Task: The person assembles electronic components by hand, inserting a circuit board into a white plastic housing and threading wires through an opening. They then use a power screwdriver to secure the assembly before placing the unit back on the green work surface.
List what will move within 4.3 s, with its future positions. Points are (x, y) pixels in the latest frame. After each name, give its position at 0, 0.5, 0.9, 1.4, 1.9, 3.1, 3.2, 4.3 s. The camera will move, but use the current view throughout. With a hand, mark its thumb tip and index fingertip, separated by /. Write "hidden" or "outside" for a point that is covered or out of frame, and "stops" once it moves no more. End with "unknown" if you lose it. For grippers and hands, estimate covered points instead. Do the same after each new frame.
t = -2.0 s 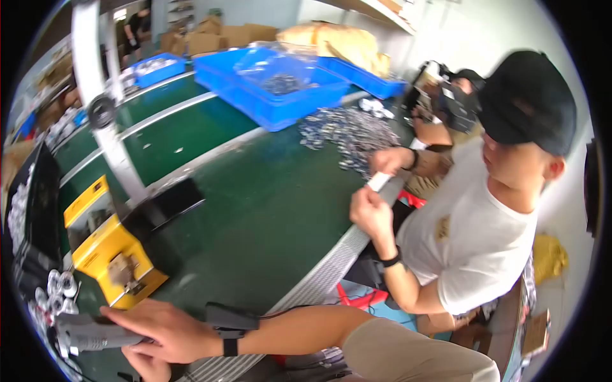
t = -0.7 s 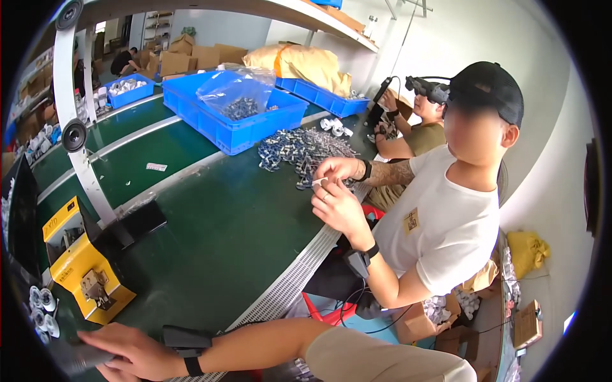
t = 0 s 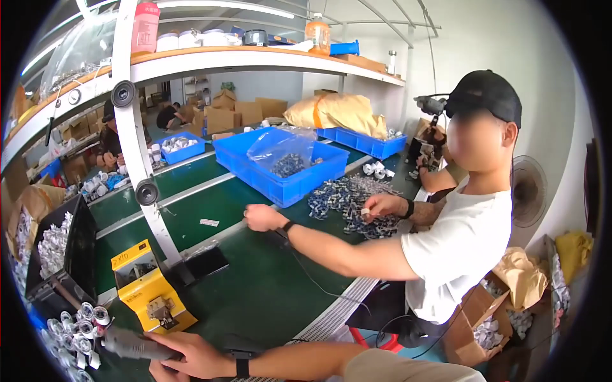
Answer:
gray power screwdriver: (137, 347) (135, 335) (133, 344) (135, 349) (158, 341) (166, 327) (167, 326) (171, 350)
left hand: (176, 359)/(167, 349) (177, 356)/(164, 344) (168, 360)/(158, 349) (181, 358)/(169, 350) (187, 354)/(172, 345) (196, 354)/(177, 339) (196, 354)/(178, 339) (216, 373)/(204, 357)
right hand: (167, 358)/(149, 327) (168, 357)/(146, 318) (164, 362)/(146, 325) (167, 361)/(152, 334) (170, 356)/(162, 325) (196, 353)/(181, 318) (192, 352)/(179, 317) (184, 359)/(170, 342)

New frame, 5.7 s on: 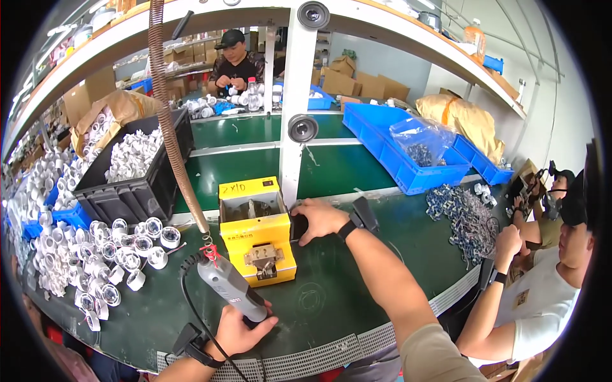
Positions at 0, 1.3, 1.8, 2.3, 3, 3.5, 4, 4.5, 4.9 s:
gray power screwdriver: (232, 286) (232, 281) (237, 279) (239, 279) (239, 276) (240, 278) (251, 279) (256, 277) (246, 275)

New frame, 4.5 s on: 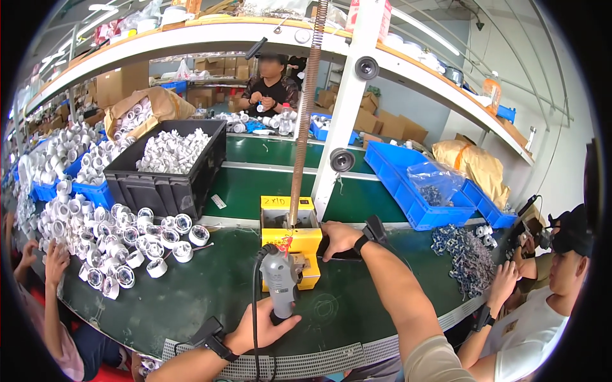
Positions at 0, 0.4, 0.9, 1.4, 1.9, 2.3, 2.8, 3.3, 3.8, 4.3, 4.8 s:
gray power screwdriver: (279, 284) (270, 281) (239, 280) (240, 296) (242, 296) (247, 296) (253, 287) (251, 290) (247, 286) (255, 278) (254, 279)
left hand: (299, 320)/(290, 306) (293, 321)/(285, 307) (282, 322)/(278, 309) (280, 339)/(282, 320) (286, 337)/(285, 319) (284, 337)/(283, 330) (283, 328)/(284, 317) (284, 323)/(282, 312) (284, 329)/(283, 315) (283, 323)/(281, 310) (281, 321)/(279, 309)
right hand: (326, 260)/(324, 236) (322, 261)/(317, 234) (312, 270)/(321, 253) (288, 311)/(265, 297) (286, 311)/(266, 302) (277, 329)/(270, 300) (269, 320)/(275, 292) (273, 321)/(277, 289) (269, 321)/(274, 289) (274, 316)/(287, 272) (273, 314)/(283, 273)

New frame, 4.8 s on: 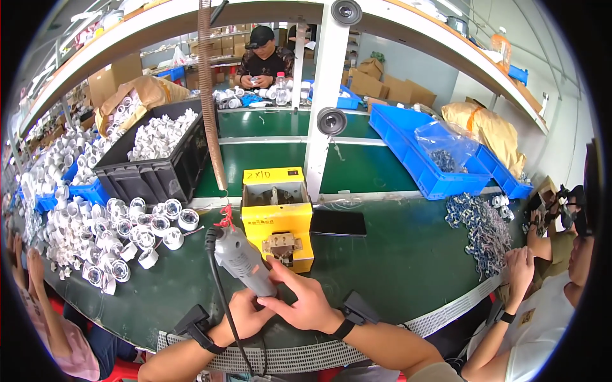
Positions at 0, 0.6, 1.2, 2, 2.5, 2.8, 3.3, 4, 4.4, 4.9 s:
gray power screwdriver: (245, 263) (236, 263) (197, 263) (205, 270) (221, 291) (220, 299) (218, 311) (227, 312) (228, 297) (261, 274)
left hand: (278, 306)/(276, 293) (276, 306)/(276, 296) (249, 299)/(246, 285) (244, 309)/(242, 287) (299, 312)/(304, 293) (322, 311)/(331, 296) (273, 331)/(283, 320) (275, 336)/(282, 328) (277, 326)/(284, 318) (279, 311)/(276, 300)
right hand: (263, 302)/(271, 255) (262, 301)/(269, 259) (247, 301)/(245, 263) (252, 307)/(253, 261) (250, 319)/(253, 289) (253, 324)/(259, 287) (262, 328)/(267, 283) (268, 324)/(266, 281) (263, 319)/(269, 277) (275, 303)/(287, 259)

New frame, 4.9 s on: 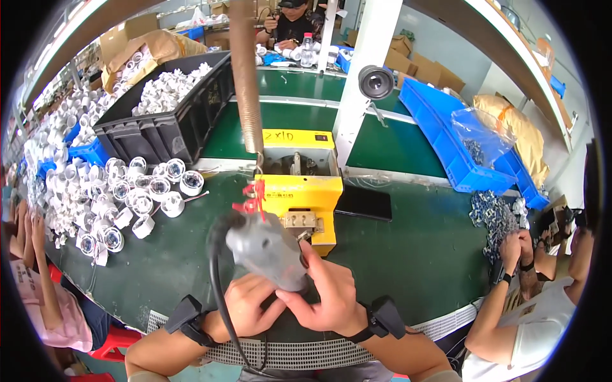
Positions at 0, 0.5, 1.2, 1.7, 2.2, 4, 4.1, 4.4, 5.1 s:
gray power screwdriver: (269, 253) (356, 198) (288, 230) (248, 278) (283, 295) (225, 203) stops
round white plastic housing: hidden hidden hidden hidden hidden (307, 307) (296, 310) (283, 313) (286, 296)
left hand: (285, 297)/(284, 284) (280, 283)/(283, 276) (294, 305)/(293, 282) (287, 312)/(291, 292) (284, 332)/(291, 309) (293, 308)/(308, 290) (283, 306)/(299, 291) (274, 302)/(300, 297) (278, 277)/(302, 271)
right hand: (283, 291)/(305, 241) (322, 254)/(363, 202) (292, 299)/(296, 225) (265, 310)/(275, 251) (278, 345)/(248, 289) (319, 311)/(336, 279) (298, 319)/(314, 287) (307, 330)/(299, 294) (321, 300)/(311, 291)

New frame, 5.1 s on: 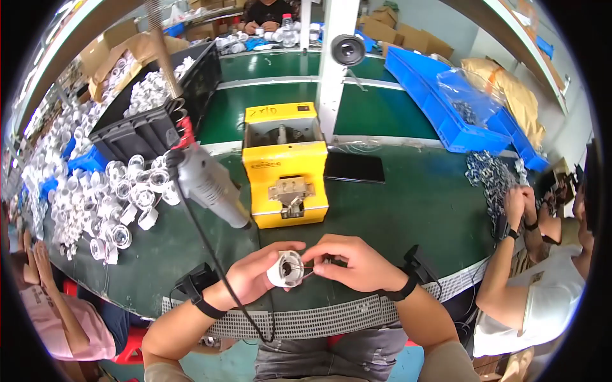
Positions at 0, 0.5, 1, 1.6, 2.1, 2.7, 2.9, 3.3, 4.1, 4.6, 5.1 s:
gray power screwdriver: (212, 186) (212, 186) (212, 186) (212, 186) (212, 186) (212, 186) (212, 186) (333, 154) (322, 171) (293, 199) (292, 204)
round white plastic housing: (285, 269) (283, 268) (288, 267) (287, 260) (290, 267) (293, 259) (288, 268) (289, 248) stops
small circuit board with wires: (325, 261) (316, 270) (323, 268) (306, 260) (297, 268) (293, 259) (292, 255) (289, 248) stops
left hand: (274, 250)/(300, 244) (270, 245)/(300, 244) (279, 250)/(300, 239) (277, 262)/(291, 232) (285, 269)/(299, 233) (294, 260)/(301, 235) (289, 255)/(296, 237) (288, 246)/(295, 232) (286, 242)/(293, 231) stops
right hand: (319, 269)/(308, 262) (313, 271)/(316, 267) (310, 266)/(316, 260) (309, 267)/(300, 258) (301, 273)/(305, 263) (301, 250)/(299, 231) (240, 226)/(259, 178) (313, 158)/(329, 124) (309, 177)/(316, 150) (282, 213)/(288, 180) (284, 217)/(289, 185)

